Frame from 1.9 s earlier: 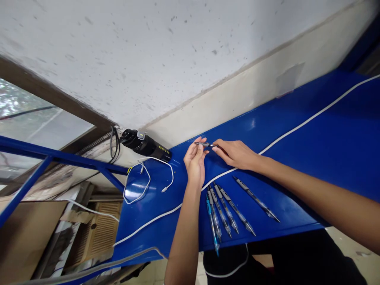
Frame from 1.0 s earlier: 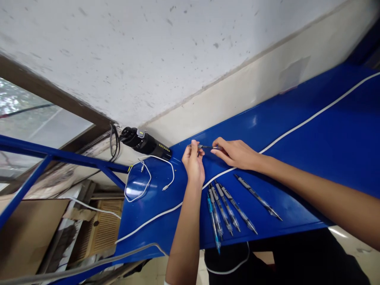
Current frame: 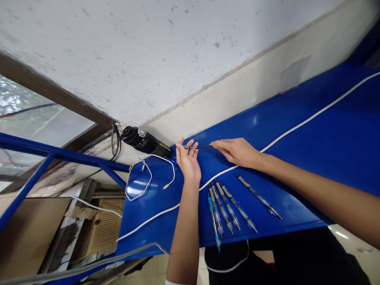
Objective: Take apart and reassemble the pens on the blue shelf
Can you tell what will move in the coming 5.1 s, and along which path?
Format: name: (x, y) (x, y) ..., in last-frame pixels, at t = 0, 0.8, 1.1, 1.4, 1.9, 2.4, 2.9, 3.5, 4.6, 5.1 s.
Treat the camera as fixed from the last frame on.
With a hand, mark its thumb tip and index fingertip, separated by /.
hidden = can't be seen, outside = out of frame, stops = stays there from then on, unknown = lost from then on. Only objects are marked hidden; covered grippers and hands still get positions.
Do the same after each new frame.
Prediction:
gray retractable pen: (204, 147) (214, 146) (215, 145) (214, 144) (214, 145) (215, 145) (214, 145) (213, 145) (204, 149) (205, 151)
left hand: (177, 143)/(183, 138) (201, 139)/(205, 137) (212, 142)/(209, 138) (213, 142)/(209, 140) (212, 142)/(209, 140) (212, 143)/(208, 140) (212, 143)/(208, 140) (210, 142)/(208, 140) (197, 140)/(201, 135) (202, 141)/(209, 137)
right hand: (216, 149)/(209, 147) (214, 151)/(216, 147) (216, 149)/(216, 147) (215, 149)/(214, 146) (216, 147)/(214, 148) (215, 149)/(214, 145) (215, 149)/(214, 147) (216, 147)/(212, 147) (215, 172)/(203, 159) (214, 175)/(202, 169)

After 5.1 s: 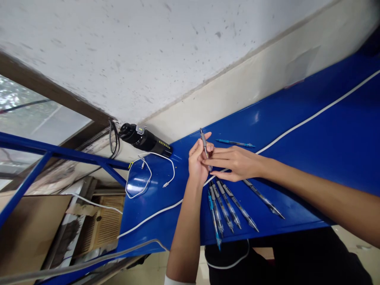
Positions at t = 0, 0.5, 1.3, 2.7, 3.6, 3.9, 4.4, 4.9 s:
gray retractable pen: (205, 149) (208, 145) (256, 168) (250, 191) stops
blue retractable pen: (236, 143) (236, 143) (240, 141) (244, 138) (228, 134) (225, 136) (226, 142) (228, 146)
left hand: (202, 138)/(209, 134) (203, 139)/(210, 133) (206, 141)/(214, 135) (241, 162)/(243, 159) (238, 154)/(235, 159) (207, 140)/(205, 135) (204, 139)/(208, 140) (204, 139)/(208, 140)
right hand: (215, 173)/(202, 167) (216, 168)/(202, 162) (254, 191)/(248, 182) (243, 160)/(241, 152) (215, 137)/(220, 135) (216, 137)/(220, 138) (216, 139)/(223, 144) (216, 140)/(225, 146)

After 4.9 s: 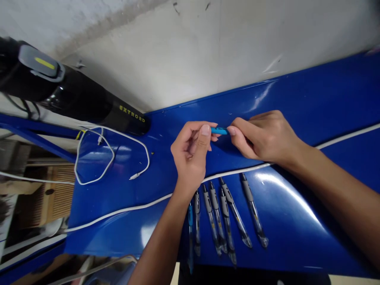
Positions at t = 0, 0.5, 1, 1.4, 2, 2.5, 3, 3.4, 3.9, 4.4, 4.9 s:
blue retractable pen: (232, 132) (229, 128) (219, 130) (230, 138) (228, 136) (222, 132) (221, 128) (215, 128) (206, 125) (203, 125) (221, 130)
left hand: (211, 126)/(216, 127) (203, 121)/(217, 120) (192, 118)/(205, 121) (208, 138)/(216, 117) (217, 140)/(213, 120) (206, 133)/(204, 120) (207, 130)/(210, 127) (191, 119)/(197, 126) (164, 120)/(182, 120) (158, 119)/(174, 113) (209, 126)/(209, 124)
right hand: (231, 129)/(237, 138) (224, 132)/(228, 134) (214, 134)/(222, 132) (223, 142)/(228, 138) (218, 142)/(222, 135) (222, 134)/(219, 126) (222, 133)/(222, 126) (223, 131)/(224, 124) (226, 130)/(212, 116) (224, 132)/(217, 116) (219, 138)/(222, 123)

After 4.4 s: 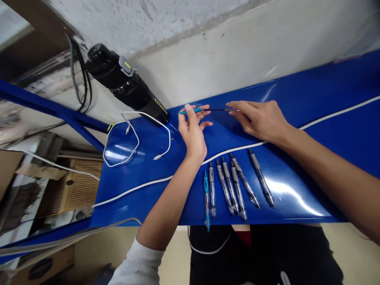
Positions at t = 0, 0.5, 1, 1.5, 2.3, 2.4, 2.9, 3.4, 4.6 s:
blue retractable pen: (217, 110) (231, 113) (230, 115) (231, 115) (229, 113) (231, 114) (229, 113) (229, 114) (224, 114)
left hand: (188, 103)/(195, 103) (224, 106)/(222, 108) (235, 114)/(230, 114) (236, 113)/(230, 114) (231, 112)/(226, 110) (231, 113)/(227, 110) (230, 111)/(227, 110) (229, 111)/(227, 110) (220, 106)/(224, 110)
right hand: (232, 115)/(226, 106) (229, 120)/(230, 111) (231, 119)/(229, 115) (233, 117)/(230, 117) (232, 119)/(226, 115) (231, 120)/(227, 112) (233, 117)/(225, 116) (231, 119)/(228, 112) (233, 119)/(229, 117)

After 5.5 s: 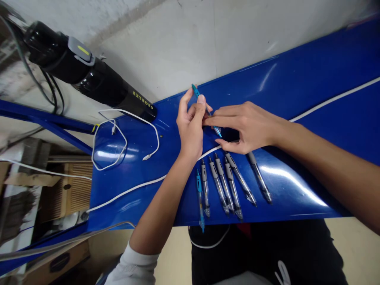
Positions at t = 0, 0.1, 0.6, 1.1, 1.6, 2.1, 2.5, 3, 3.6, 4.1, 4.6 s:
blue retractable pen: (207, 111) (206, 112) (208, 109) (208, 110) (208, 109) (213, 111) (217, 114) (235, 110) (289, 182) (284, 184) (284, 184)
gray retractable pen: (224, 183) (224, 183) (224, 183) (224, 183) (224, 183) (224, 183) (224, 183) (224, 183) (224, 183) (226, 182) (231, 186)
left hand: (203, 95)/(198, 86) (203, 95)/(198, 85) (208, 95)/(201, 84) (207, 95)/(199, 83) (208, 95)/(192, 80) (209, 95)/(195, 85) (211, 97)/(207, 90) (217, 99)/(223, 95) (234, 107)/(238, 117) (234, 107)/(240, 118) (235, 108)/(239, 121)
right hand: (218, 139)/(202, 126) (217, 140)/(202, 128) (215, 141)/(202, 131) (214, 142)/(202, 131) (216, 134)/(204, 125) (217, 131)/(206, 120) (219, 129)/(210, 123) (233, 124)/(225, 115) (273, 179)/(272, 160) (214, 193)/(222, 180) (221, 193)/(219, 184)

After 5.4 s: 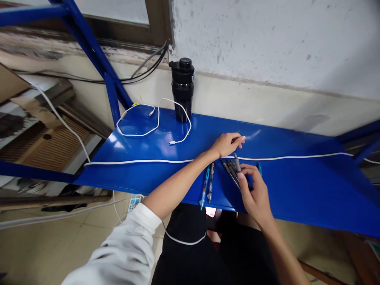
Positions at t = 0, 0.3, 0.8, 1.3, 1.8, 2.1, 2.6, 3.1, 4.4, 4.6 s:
gray retractable pen: (240, 173) (264, 145) (238, 129) (236, 131) (234, 132) stops
left hand: (246, 137)/(244, 145) (246, 137)/(243, 146) (234, 126)/(237, 120) (234, 121)/(237, 121) (231, 121)/(228, 124) (237, 123)/(235, 120) (236, 124)/(234, 121) (238, 122)/(229, 126) stops
right hand: (241, 175)/(240, 175) (267, 142)/(263, 145) (235, 129)/(233, 130) (235, 131)/(231, 130) (234, 133)/(230, 133) (234, 133)/(231, 131) (235, 132)/(231, 134) stops

